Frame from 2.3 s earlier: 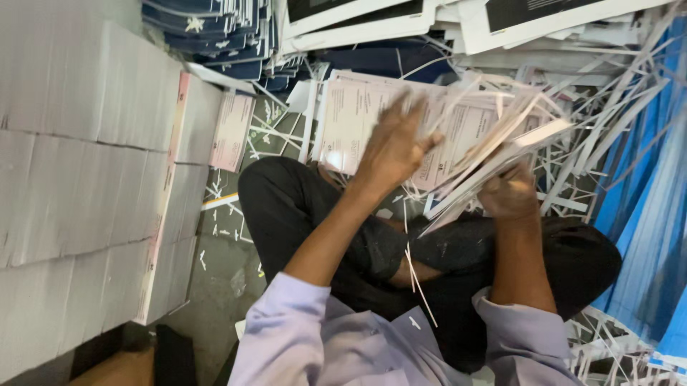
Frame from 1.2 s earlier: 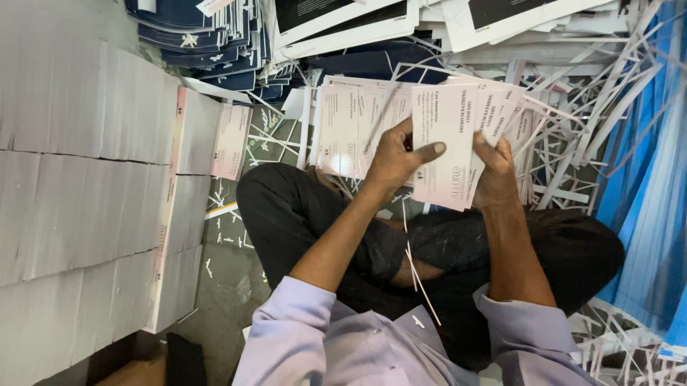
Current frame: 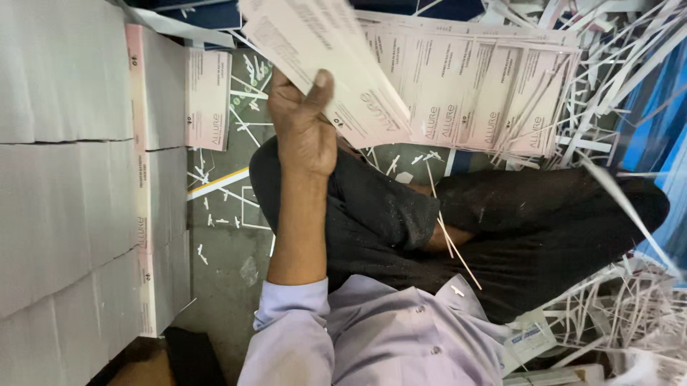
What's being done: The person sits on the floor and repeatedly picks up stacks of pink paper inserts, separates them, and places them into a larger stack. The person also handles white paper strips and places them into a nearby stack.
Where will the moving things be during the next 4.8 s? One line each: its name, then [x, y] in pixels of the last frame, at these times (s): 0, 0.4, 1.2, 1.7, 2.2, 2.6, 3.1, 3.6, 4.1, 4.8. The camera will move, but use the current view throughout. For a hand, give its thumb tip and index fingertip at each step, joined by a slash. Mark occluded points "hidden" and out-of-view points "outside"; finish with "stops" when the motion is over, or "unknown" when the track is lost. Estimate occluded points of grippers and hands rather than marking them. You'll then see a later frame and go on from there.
bundle of pink paper inserts: [327, 66] [308, 75] [277, 40] [284, 44] [317, 60] [305, 61] [411, 92] [380, 68] [336, 67] [285, 63]
left hand: [328, 79]/[312, 55] [310, 73]/[283, 59] [267, 40]/[246, 23] [275, 44]/[257, 30] [312, 56]/[300, 38] [293, 58]/[284, 45] [407, 95]/[396, 63] [379, 83]/[366, 57] [324, 72]/[313, 51] [271, 87]/[268, 57]
right hand: [614, 265]/[623, 260] [585, 256]/[594, 245] [356, 103]/[395, 55] [365, 75]/[404, 43] [410, 94]/[411, 83] [443, 92]/[444, 69] [483, 106]/[499, 78] [450, 113]/[452, 98] [397, 163]/[393, 143] [555, 128]/[549, 126]

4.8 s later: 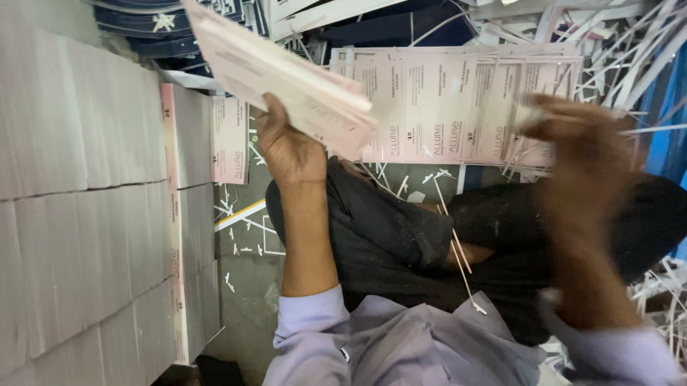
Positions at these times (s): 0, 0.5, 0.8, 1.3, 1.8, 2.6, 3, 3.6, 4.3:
bundle of pink paper inserts: [284, 80] [331, 91] [345, 90] [464, 106] [434, 115] [432, 109] [438, 108] [276, 115] [231, 132]
left hand: [272, 102]/[270, 77] [319, 97]/[311, 83] [340, 94]/[330, 79] [436, 113]/[458, 90] [400, 129]/[392, 112] [395, 121]/[387, 99] [395, 106]/[395, 92] [250, 162]/[231, 151] [234, 167]/[227, 169]
right hand: [546, 113]/[541, 112] [540, 256]/[538, 230] [547, 319]/[527, 276] [470, 120]/[502, 60] [459, 127]/[474, 82] [454, 119]/[465, 98] [456, 117]/[466, 105] [323, 98]/[318, 75] [265, 108]/[262, 94]

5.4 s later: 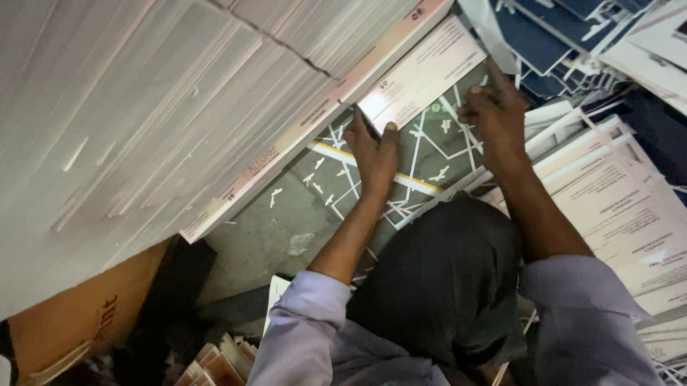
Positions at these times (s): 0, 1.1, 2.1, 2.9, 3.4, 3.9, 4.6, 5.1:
bundle of pink paper inserts: [421, 75] [411, 94] [406, 78] [405, 96] stops
left hand: [391, 128]/[353, 107] [386, 133]/[362, 111] [377, 119]/[347, 103] [658, 294]/[669, 261] [619, 248]/[632, 200] [617, 239]/[609, 183] [624, 228]/[619, 182] [617, 219]/[615, 180]
right hand: [470, 91]/[488, 58] [460, 64]/[472, 48] [448, 98]/[453, 82] [619, 311]/[634, 296] [609, 298]/[655, 297] [627, 286]/[641, 284] [615, 274]/[611, 258] [632, 287]/[623, 262]

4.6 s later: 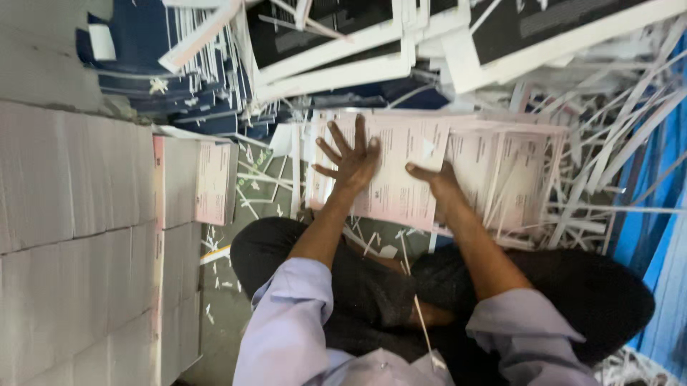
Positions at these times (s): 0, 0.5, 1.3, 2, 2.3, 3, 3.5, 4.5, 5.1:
bundle of pink paper inserts: [413, 169] [406, 173] [435, 164] [414, 159] [413, 163] [407, 170] [419, 160] [402, 160] [303, 154]
left hand: [380, 140]/[359, 118] [374, 138]/[359, 118] [370, 136]/[355, 116] [358, 159]/[350, 145] [390, 175]/[374, 177] [342, 185]/[338, 182] [439, 195]/[403, 179] [405, 176]/[388, 158] [316, 172]/[291, 155]
right hand: [408, 169]/[411, 158] [411, 168]/[407, 156] [439, 168]/[437, 146] [427, 166]/[429, 144] [425, 162]/[422, 150] [424, 165]/[420, 146] [427, 157]/[420, 142] [443, 142]/[419, 148] [430, 149]/[426, 158]

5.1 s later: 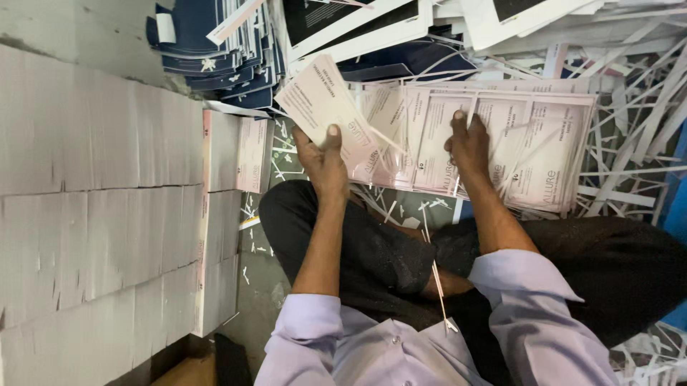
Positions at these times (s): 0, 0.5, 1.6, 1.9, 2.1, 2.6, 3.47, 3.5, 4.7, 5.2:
bundle of pink paper inserts: [331, 116] [359, 112] [408, 140] [405, 137] [403, 135] [319, 124] [247, 151] stops
left hand: [338, 124]/[316, 110] [361, 119]/[350, 103] [360, 151]/[367, 139] [365, 144]/[360, 129] [365, 145]/[360, 136] [273, 162]/[258, 149] [244, 181]/[238, 183] [243, 181]/[237, 180] [231, 199]/[221, 200] [352, 127]/[335, 109]
right hand: [456, 110]/[453, 122] [407, 165]/[402, 159] [431, 148]/[433, 126] [422, 144]/[428, 127] [426, 141]/[435, 129] [341, 118]/[344, 108] [269, 132]/[268, 124] [269, 134]/[268, 126] [315, 149]/[315, 136] [409, 150]/[428, 127]

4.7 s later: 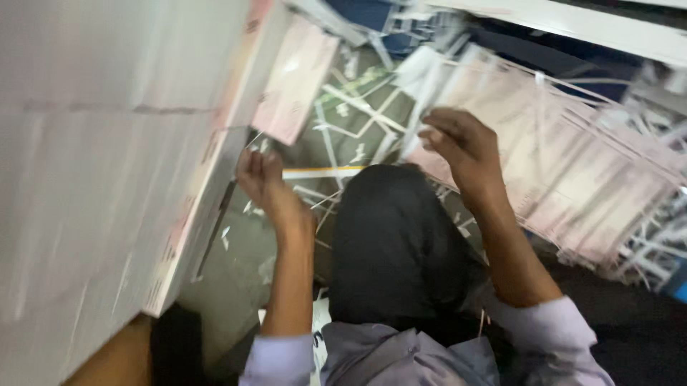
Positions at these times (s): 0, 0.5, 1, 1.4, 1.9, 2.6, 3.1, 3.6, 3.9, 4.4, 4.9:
bundle of pink paper inserts: [483, 123] [483, 123] [466, 133] [463, 132] [467, 137] [475, 139] [483, 138] [492, 141] [495, 143] [490, 141] [499, 148]
left hand: [272, 154]/[247, 146] [476, 120]/[461, 84] [472, 128]/[435, 92] [465, 124]/[426, 79] [479, 135]/[430, 85] [503, 117]/[469, 76] [505, 136]/[488, 109] [517, 141]/[514, 113] [525, 143]/[496, 122] [494, 144]/[496, 105] [511, 123]/[501, 103]
right hand: [437, 138]/[436, 116] [511, 168]/[536, 148] [510, 154]/[530, 145] [509, 155]/[523, 144] [507, 154]/[506, 138] [521, 162]/[512, 139] [524, 162]/[522, 137] [534, 156]/[533, 142] [523, 159]/[542, 137] [528, 159]/[548, 140] [534, 168]/[537, 143]

